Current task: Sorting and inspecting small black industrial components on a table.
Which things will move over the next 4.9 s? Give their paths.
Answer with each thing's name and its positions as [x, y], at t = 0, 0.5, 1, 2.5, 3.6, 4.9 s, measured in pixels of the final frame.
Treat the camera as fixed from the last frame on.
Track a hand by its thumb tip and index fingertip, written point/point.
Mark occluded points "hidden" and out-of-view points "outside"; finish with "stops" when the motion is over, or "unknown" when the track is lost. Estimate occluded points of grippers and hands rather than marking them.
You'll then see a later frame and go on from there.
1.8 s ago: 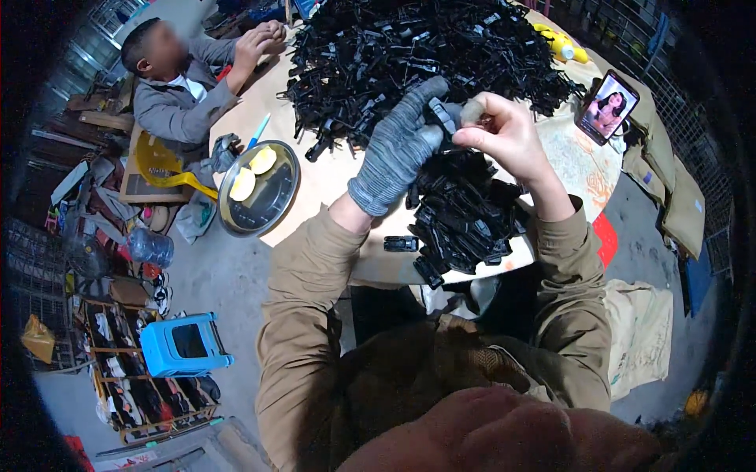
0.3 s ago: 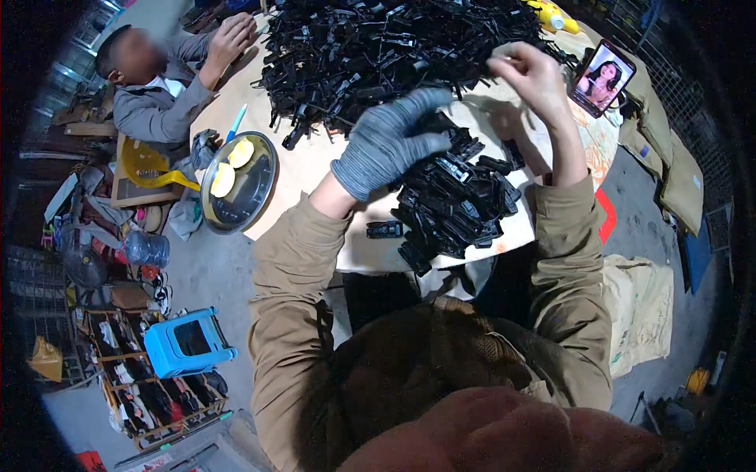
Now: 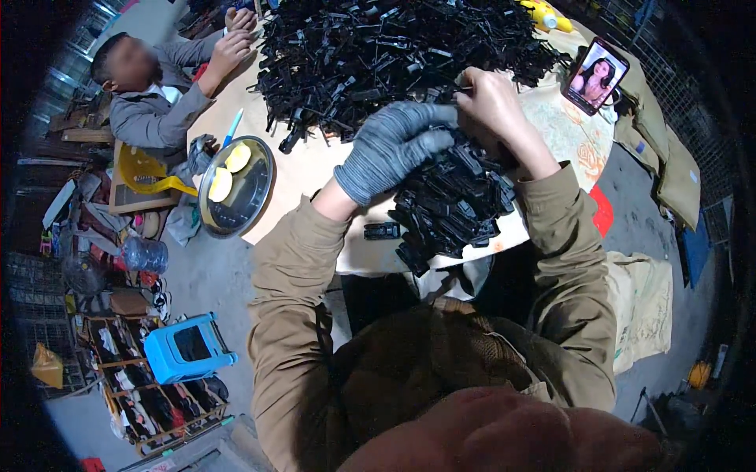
black plastic clip: hidden [427, 105] [429, 100] [421, 106] [444, 124] hidden
left hand: [446, 142]/[451, 119] [421, 93]/[404, 56] [432, 108]/[424, 65] [428, 114]/[420, 89] [445, 148]/[454, 124] [449, 132]/[448, 95]
right hand: [451, 96]/[467, 83] [470, 66]/[481, 51] [479, 55]/[478, 59] [430, 104]/[435, 116] [452, 119]/[441, 111] [475, 91]/[473, 80]

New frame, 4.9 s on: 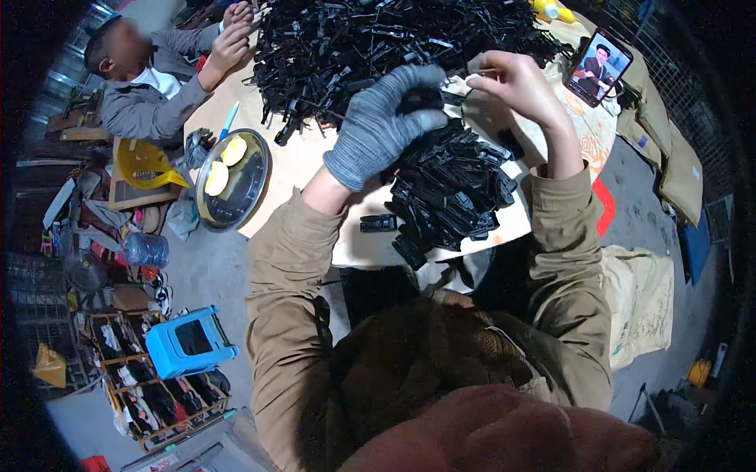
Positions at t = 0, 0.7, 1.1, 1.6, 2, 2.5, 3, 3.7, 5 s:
small metal trimming blade: [477, 74] [454, 88] [439, 97] [422, 87] [432, 88] [447, 89] hidden hidden hidden
black plastic clip: [435, 99] [424, 90] [422, 93] [405, 89] [415, 98] [423, 84] [417, 89] [413, 96] hidden
left hand: [446, 121]/[445, 83] [450, 119]/[417, 50] [435, 121]/[426, 67] [428, 99]/[415, 70] [428, 100]/[425, 81] [408, 86]/[417, 57] [438, 104]/[424, 61] [429, 100]/[425, 84] [393, 89]/[403, 77]
right hand: [474, 80]/[472, 68] [428, 91]/[434, 96] [431, 105]/[438, 110] [432, 90]/[430, 98] [433, 90]/[439, 108] [443, 103]/[443, 86] [432, 90]/[432, 93] [430, 97]/[438, 115] [437, 98]/[420, 83]

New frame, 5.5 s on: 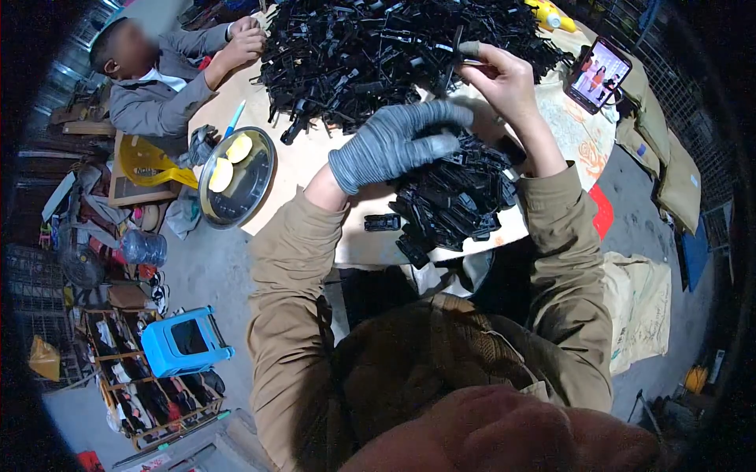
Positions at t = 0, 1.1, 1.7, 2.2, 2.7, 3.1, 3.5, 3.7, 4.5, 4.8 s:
small metal trimming blade: hidden hidden hidden [451, 89] [461, 76] [468, 67] [476, 59] [479, 55] [459, 61] [452, 77]
left hand: [457, 144]/[467, 122] [428, 96]/[410, 64] [432, 100]/[427, 81] [392, 72]/[409, 54] [438, 107]/[432, 68] [432, 97]/[427, 75] [439, 115]/[437, 77] [430, 113]/[432, 67] [373, 91]/[372, 69] [394, 73]/[380, 57]
right hand: [463, 69]/[463, 47] [435, 93]/[428, 93] [433, 99]/[438, 116] [444, 96]/[445, 90] [439, 88]/[437, 95] [435, 93]/[440, 110] [452, 87]/[449, 90] [484, 67]/[471, 60] [466, 67]/[461, 58] [444, 93]/[447, 67]

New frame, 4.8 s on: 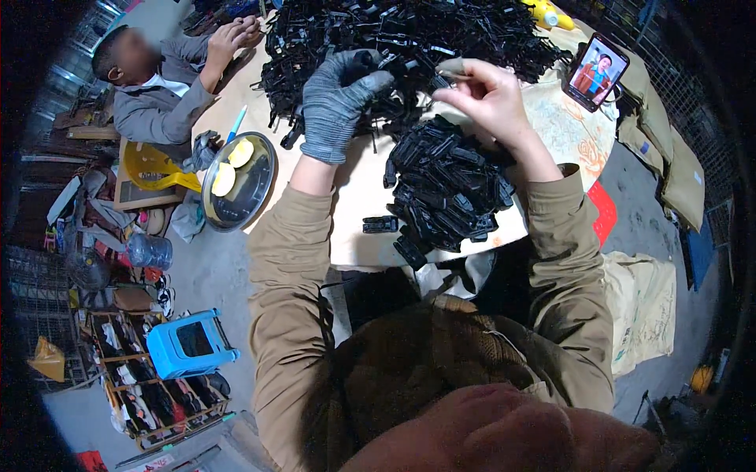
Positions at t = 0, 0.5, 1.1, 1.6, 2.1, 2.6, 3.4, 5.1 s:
small metal trimming blade: [446, 79] [421, 120] hidden hidden hidden hidden hidden hidden
black plastic clip: [367, 66] [409, 85] [415, 87] [411, 91] [421, 97] [440, 106] [410, 95] hidden
left hand: [388, 78]/[375, 61] [423, 92]/[416, 71] [432, 104]/[424, 65] [428, 99]/[420, 75] [430, 111]/[414, 56] [431, 116]/[439, 100] [428, 102]/[421, 79] [391, 79]/[384, 47]
right hand: [439, 96]/[441, 69] [421, 128]/[424, 114] [441, 88]/[431, 86] [433, 97]/[432, 109] [421, 112]/[424, 92] [452, 90]/[445, 83] [437, 95]/[433, 102] [440, 86]/[438, 78]

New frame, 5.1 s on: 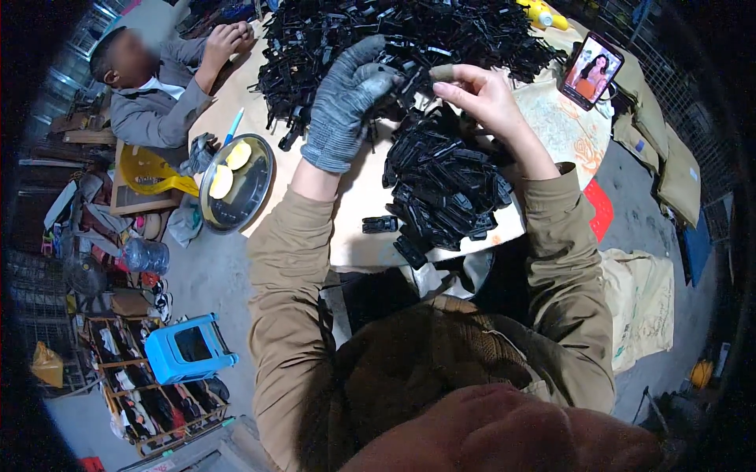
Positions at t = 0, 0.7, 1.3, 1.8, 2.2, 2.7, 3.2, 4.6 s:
small metal trimming blade: hidden hidden [423, 88] [432, 87] [439, 85] [445, 90] [427, 96] hidden
black plastic clip: [412, 86] [427, 104] [405, 87] [400, 101] [411, 79] [426, 93] [416, 94] hidden
left hand: [388, 80]/[381, 48] [422, 111]/[430, 99] [414, 95]/[410, 68] [421, 100]/[414, 79] [399, 77]/[391, 50] [436, 113]/[431, 72] [428, 111]/[419, 77] [421, 103]/[424, 83]
right hand: [437, 86]/[434, 79] [436, 101]/[422, 86] [434, 89]/[431, 88] [428, 96]/[428, 107] [432, 92]/[434, 81] [433, 99]/[438, 89] [439, 89]/[436, 104] [457, 117]/[465, 105]

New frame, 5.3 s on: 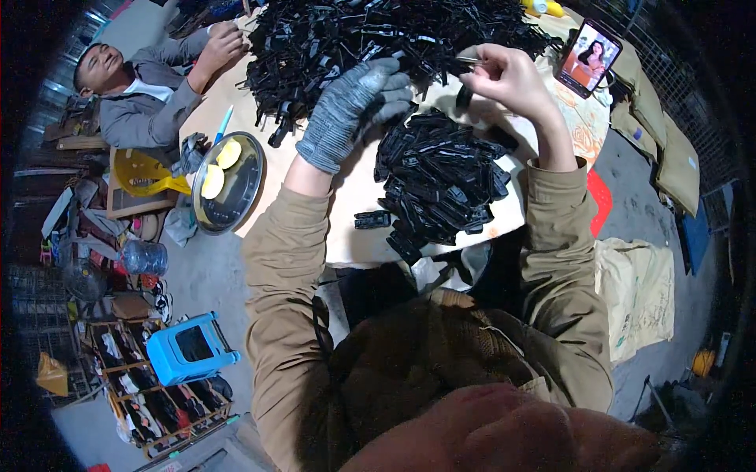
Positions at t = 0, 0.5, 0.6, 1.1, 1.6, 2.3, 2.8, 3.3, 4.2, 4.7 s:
small metal trimming blade: [468, 60] [437, 88] [429, 95] [413, 96] hidden hidden hidden [416, 90] [466, 40] [440, 77]
black plastic clip: hidden [413, 113] [406, 104] [397, 91] [397, 104] hidden hidden hidden hidden hidden
black plastic clip: hidden hidden hidden hidden hidden [447, 72] [430, 113] [398, 91] hidden hidden
left hand: [384, 73]/[399, 67] [397, 109]/[430, 93] [400, 104]/[414, 77] [429, 108]/[408, 78] [424, 109]/[413, 95] [425, 108]/[413, 61] [428, 125]/[429, 111] [422, 99]/[409, 69] [358, 94]/[371, 78] [387, 84]/[383, 64]
right hand: [468, 79]/[464, 63] [425, 116]/[413, 94] [433, 100]/[422, 77] [424, 93]/[419, 101] [419, 98]/[421, 110] [453, 71]/[447, 63] [438, 107]/[422, 98] [427, 91]/[425, 96] [472, 47]/[461, 39] [432, 86]/[430, 72]

